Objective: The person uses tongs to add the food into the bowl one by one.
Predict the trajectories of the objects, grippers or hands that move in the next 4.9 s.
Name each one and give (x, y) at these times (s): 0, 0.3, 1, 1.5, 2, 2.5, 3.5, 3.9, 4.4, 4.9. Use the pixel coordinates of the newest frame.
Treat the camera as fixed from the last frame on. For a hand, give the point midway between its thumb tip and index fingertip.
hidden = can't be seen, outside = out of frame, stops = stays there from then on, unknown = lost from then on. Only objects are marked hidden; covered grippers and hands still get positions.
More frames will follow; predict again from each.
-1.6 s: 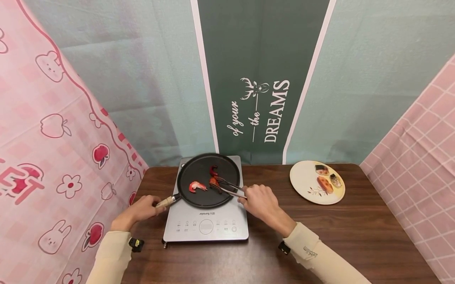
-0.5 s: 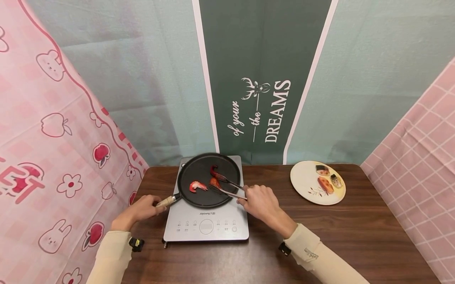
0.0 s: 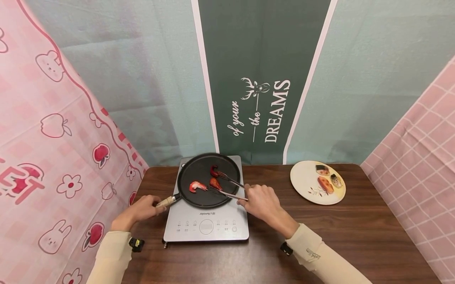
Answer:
metal tongs: (234, 188) (236, 187) (246, 185) (258, 184) (268, 182) (276, 178) (287, 176) (293, 176) (300, 177) (308, 178)
right hand: (248, 200) (250, 198) (259, 194) (269, 191) (282, 190) (290, 188) (302, 186) (306, 187) (315, 189) (322, 192)

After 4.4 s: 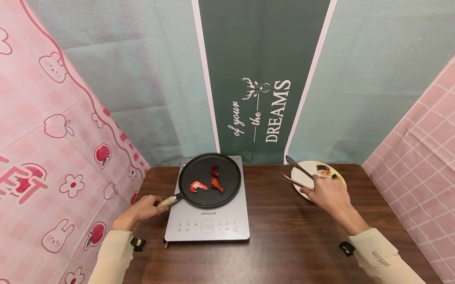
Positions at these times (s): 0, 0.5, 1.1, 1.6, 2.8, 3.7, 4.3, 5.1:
metal tongs: (301, 177) (308, 178) (314, 180) (318, 182) (330, 186) (337, 191) (342, 191) (342, 193)
right hand: (316, 189) (322, 192) (326, 194) (334, 198) (348, 201) (357, 207) stops

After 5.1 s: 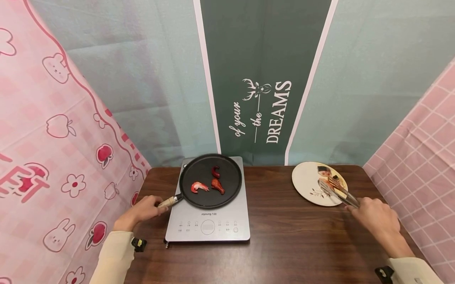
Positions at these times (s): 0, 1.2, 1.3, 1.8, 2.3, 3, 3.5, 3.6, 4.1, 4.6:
metal tongs: (343, 194) (341, 194) (341, 194) (340, 194) (339, 194) (338, 193) (337, 191) (337, 190) (333, 188) (329, 185)
orange chicken wing piece: (328, 185) (329, 184) (330, 184) (328, 184) (326, 184) (326, 182) (325, 180) (324, 179) (321, 177) (316, 174)
right hand: (361, 208) (356, 206) (355, 208) (354, 204) (353, 204) (354, 203) (352, 201) (351, 200) (348, 198) (342, 195)

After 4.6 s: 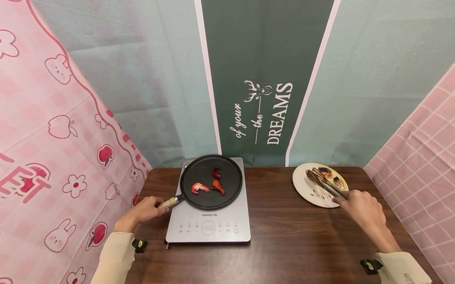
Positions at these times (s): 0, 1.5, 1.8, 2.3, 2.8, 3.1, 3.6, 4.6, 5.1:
metal tongs: (330, 187) (313, 178) (310, 176) (305, 175) (300, 173) (298, 172) (292, 171) (285, 170) (280, 169)
orange chicken wing piece: (317, 176) (300, 167) (297, 165) (293, 163) (287, 162) (285, 162) (279, 160) (271, 160) (267, 158)
right hand: (343, 197) (325, 192) (320, 187) (317, 188) (312, 186) (309, 183) (303, 183) (297, 184) (292, 180)

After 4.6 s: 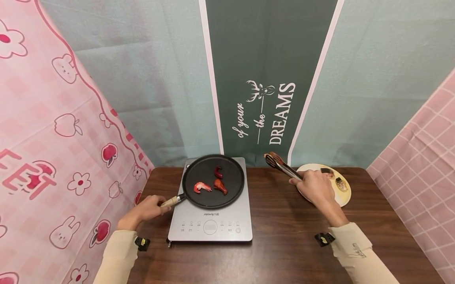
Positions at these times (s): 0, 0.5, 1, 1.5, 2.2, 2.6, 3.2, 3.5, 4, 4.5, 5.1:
metal tongs: (287, 170) (282, 168) (275, 168) (269, 167) (260, 167) (254, 168) (248, 169) (246, 169) (239, 170) (230, 171) (222, 173)
orange chicken wing piece: (274, 159) (269, 158) (262, 158) (256, 158) (247, 158) (241, 159) (235, 160) (233, 160) (227, 162) (218, 164) (211, 166)
right hand: (300, 183) (294, 180) (288, 180) (280, 180) (272, 179) (266, 180) (260, 179) (257, 180) (251, 181) (242, 184) (235, 186)

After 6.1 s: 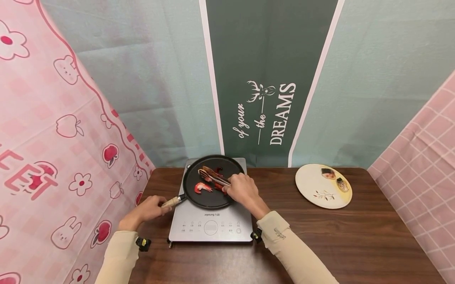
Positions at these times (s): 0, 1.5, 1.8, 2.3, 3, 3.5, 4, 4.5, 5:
metal tongs: (218, 179) (220, 181) (221, 180) (222, 181) (224, 181) (227, 180) (232, 178) (237, 177) (244, 177)
right hand: (230, 189) (233, 192) (234, 191) (235, 192) (235, 190) (239, 188) (243, 187) (249, 185) (257, 186)

